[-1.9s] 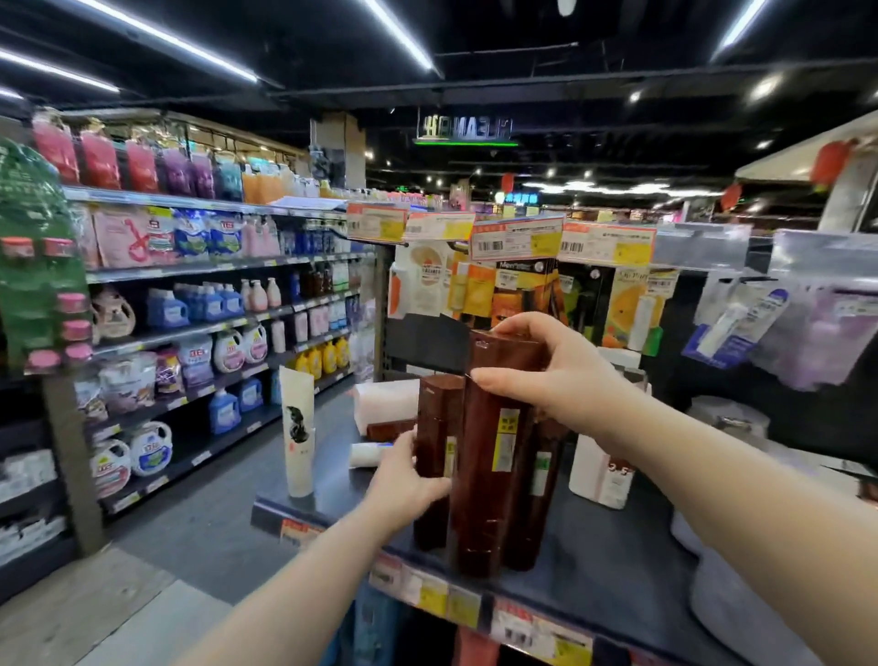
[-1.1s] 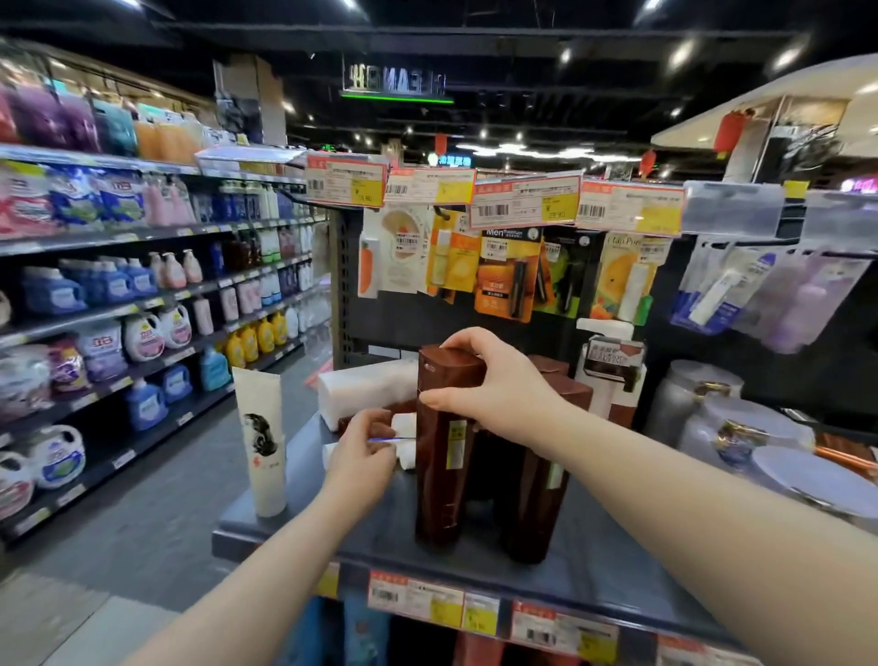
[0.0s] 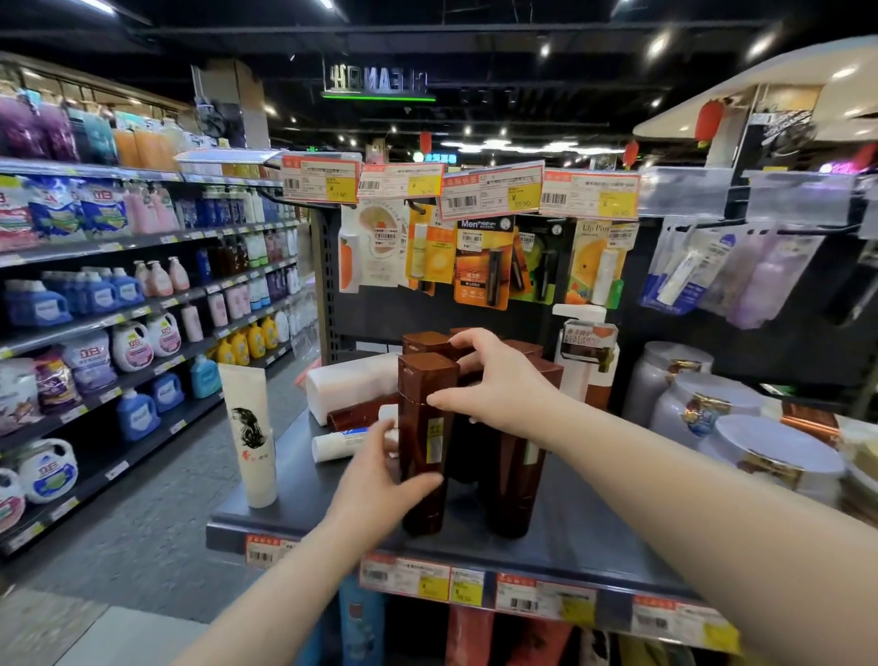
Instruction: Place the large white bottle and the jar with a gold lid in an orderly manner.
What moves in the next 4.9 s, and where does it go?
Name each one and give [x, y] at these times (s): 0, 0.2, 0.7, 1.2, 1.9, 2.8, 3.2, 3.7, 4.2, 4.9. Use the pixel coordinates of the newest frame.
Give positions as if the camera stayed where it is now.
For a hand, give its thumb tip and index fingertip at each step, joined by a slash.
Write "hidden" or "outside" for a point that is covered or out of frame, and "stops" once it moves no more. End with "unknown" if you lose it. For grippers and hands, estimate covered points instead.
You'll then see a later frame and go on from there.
brown bottle with yellow sticker: [425, 442] [409, 430] stops
brown bottle with green sticker: hidden hidden hidden outside hidden outside outside [746, 473] [728, 459] [574, 372]
left hand: [440, 471]/[407, 415] [432, 385]/[384, 332] [608, 353]/[588, 299] outside outside outside outside [721, 520]/[720, 443] [654, 506]/[611, 400] [565, 385]/[540, 328]
right hand: [425, 392]/[444, 334] [444, 371]/[455, 324] [583, 349]/[583, 323] outside [851, 507]/[803, 457] outside outside [685, 490]/[644, 434] [633, 383]/[639, 338] [533, 342]/[549, 298]

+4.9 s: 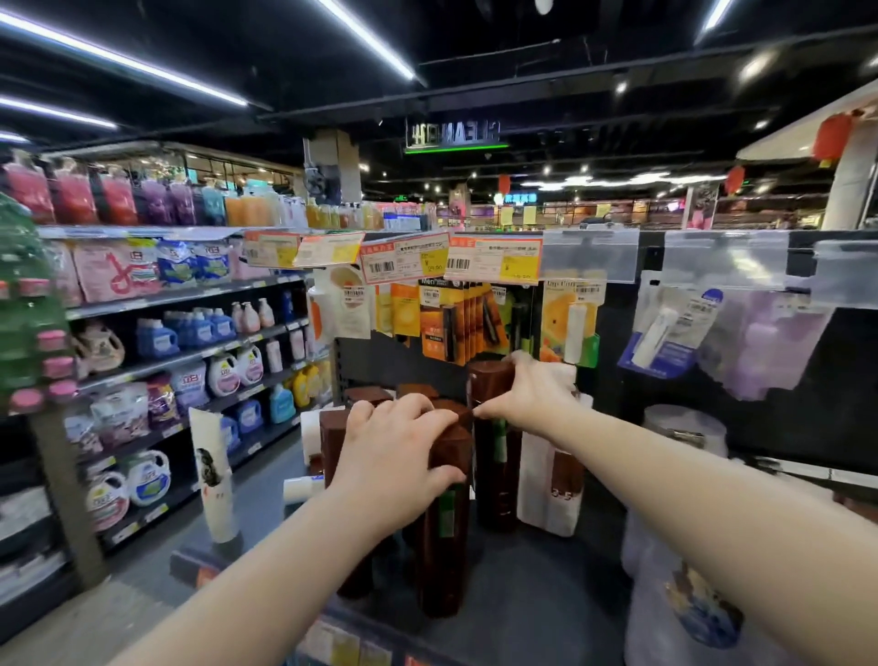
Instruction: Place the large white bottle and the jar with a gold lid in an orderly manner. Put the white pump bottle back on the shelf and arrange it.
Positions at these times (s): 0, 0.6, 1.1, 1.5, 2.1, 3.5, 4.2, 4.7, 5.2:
brown bottle with green sticker: [494, 442] [469, 448] [472, 444] [459, 417] stops
large white pump bottle: [311, 437] [311, 437] [311, 437] [311, 437] [311, 437] [311, 437] [311, 437] [311, 437] [337, 421]
left hand: [476, 456]/[464, 392] [465, 453]/[456, 392] [462, 461]/[456, 395] [446, 479]/[440, 419] outside outside [16, 458]/[38, 437] [222, 410]/[237, 395] [326, 409]/[350, 406]
right hand: [472, 404]/[507, 356] [455, 421]/[465, 385] [470, 414]/[472, 369] [497, 405]/[499, 373] [619, 638]/[613, 632] outside [77, 458]/[74, 448] [216, 407]/[220, 394] [323, 399]/[359, 398]

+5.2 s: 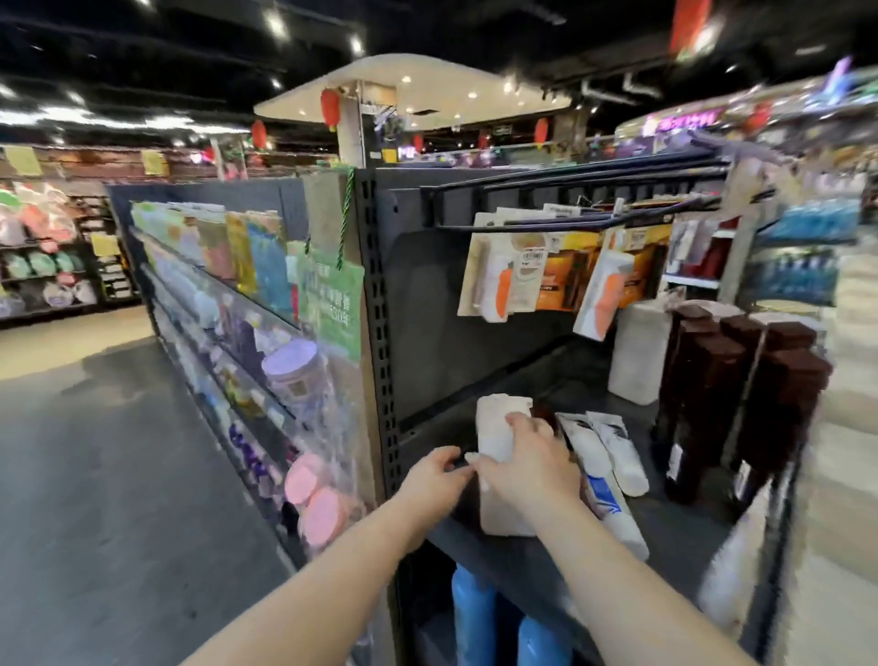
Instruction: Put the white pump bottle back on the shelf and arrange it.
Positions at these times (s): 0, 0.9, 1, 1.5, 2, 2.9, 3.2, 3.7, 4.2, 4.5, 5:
large white pump bottle: [505, 460] [437, 488] [419, 501] hidden hidden outside outside outside [802, 350] [762, 353] [728, 350]
left hand: [474, 462]/[459, 443] [431, 468]/[450, 467] [413, 485]/[432, 476] unknown
right hand: [469, 451]/[509, 412] [406, 517]/[453, 441] [387, 548]/[441, 452] unknown

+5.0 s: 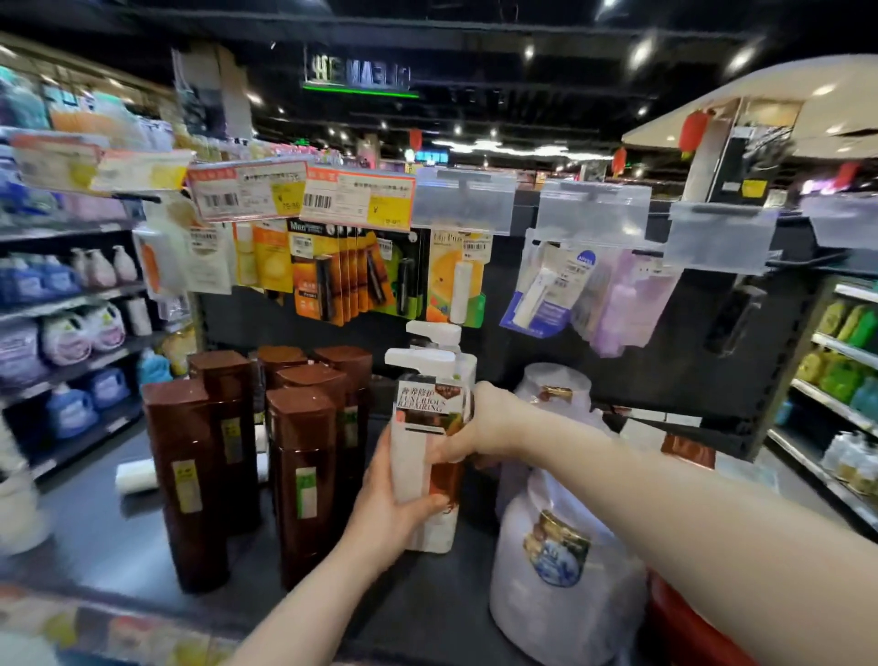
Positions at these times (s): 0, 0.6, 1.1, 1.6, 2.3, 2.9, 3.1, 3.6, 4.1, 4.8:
large white pump bottle: [686, 453] [686, 453] [686, 453] [686, 453] [686, 453] [686, 453] [686, 453] [686, 453] [686, 453] [687, 477]
jar with gold lid: [726, 571] [726, 571] [726, 571] [726, 571] [726, 571] [793, 584] [864, 599] outside stops
red VS jar: [686, 625] [686, 625] [686, 625] [686, 625] [686, 625] [686, 625] [686, 625] [732, 634] [749, 644] [741, 632]
left hand: [445, 500]/[411, 419] [442, 493]/[394, 417] [440, 501]/[396, 421] [440, 503]/[401, 424] [513, 505]/[475, 425] [703, 529]/[643, 469] [871, 634]/[825, 538] outside/[737, 565] [824, 593]/[751, 526] [714, 492]/[665, 451]
right hand: [432, 460]/[433, 426] [452, 385]/[448, 344] [448, 376]/[447, 357] [458, 380]/[452, 367] [618, 432]/[599, 412] [759, 580]/[713, 471] [835, 594]/[783, 485] outside/[807, 571] [812, 533]/[780, 498] [682, 488]/[679, 434]

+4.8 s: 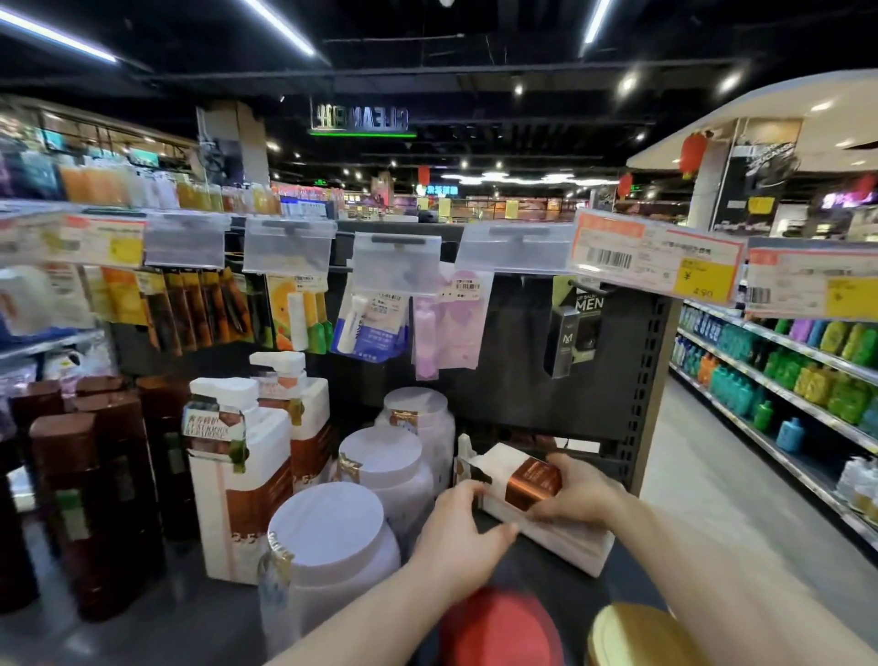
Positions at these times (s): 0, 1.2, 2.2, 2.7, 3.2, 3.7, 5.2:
large white pump bottle: [535, 501] [338, 489] [172, 551] [188, 547] stops
left hand: [513, 515]/[487, 473] [316, 482]/[328, 429] [161, 564]/[176, 474] [179, 567]/[185, 499] [175, 591]/[195, 499] [183, 614]/[203, 519] [192, 606]/[205, 513]
right hand: [524, 513]/[545, 457] [306, 509]/[349, 460] [126, 596]/[198, 501] [147, 607]/[227, 507] [141, 602]/[228, 509] [156, 634]/[243, 503] [256, 599]/[325, 481]

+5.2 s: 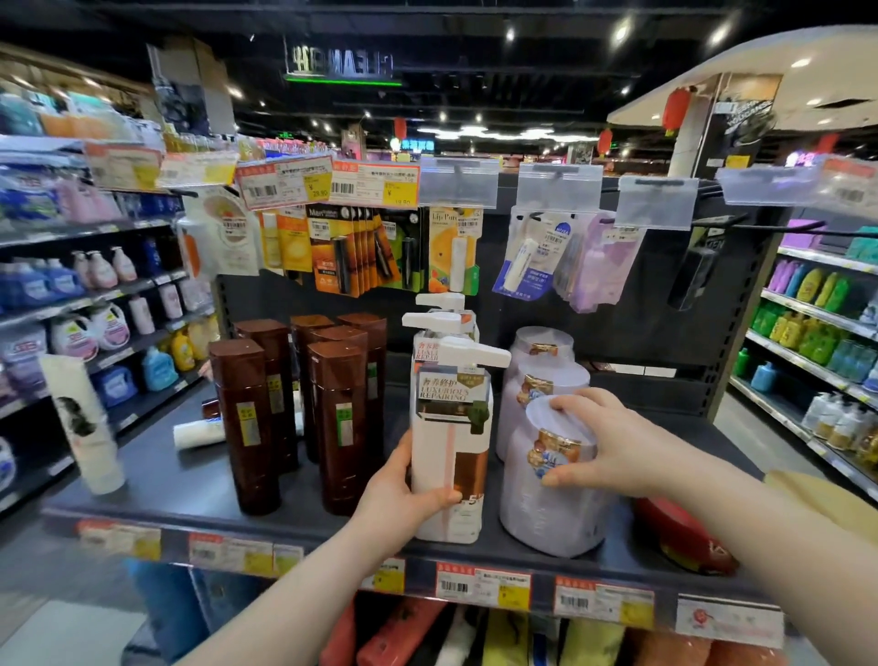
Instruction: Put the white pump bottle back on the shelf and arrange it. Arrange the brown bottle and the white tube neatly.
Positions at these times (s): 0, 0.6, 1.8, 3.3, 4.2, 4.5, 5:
large white pump bottle: [451, 448] [462, 419] [462, 419] [462, 419] [462, 419] [462, 419] hidden
brown bottle: [211, 409] [211, 409] [211, 409] [211, 409] [249, 366] [256, 374] [188, 356]
left hand: [458, 490]/[434, 425] [423, 491]/[394, 445] outside [64, 410]/[50, 405] [239, 377]/[268, 370] [240, 384]/[276, 380] [194, 355]/[206, 368]
right hand: [537, 474]/[542, 393] [475, 355]/[469, 321] outside [47, 387]/[48, 370] [229, 389]/[259, 380] [224, 398]/[260, 384] [151, 369]/[182, 346]

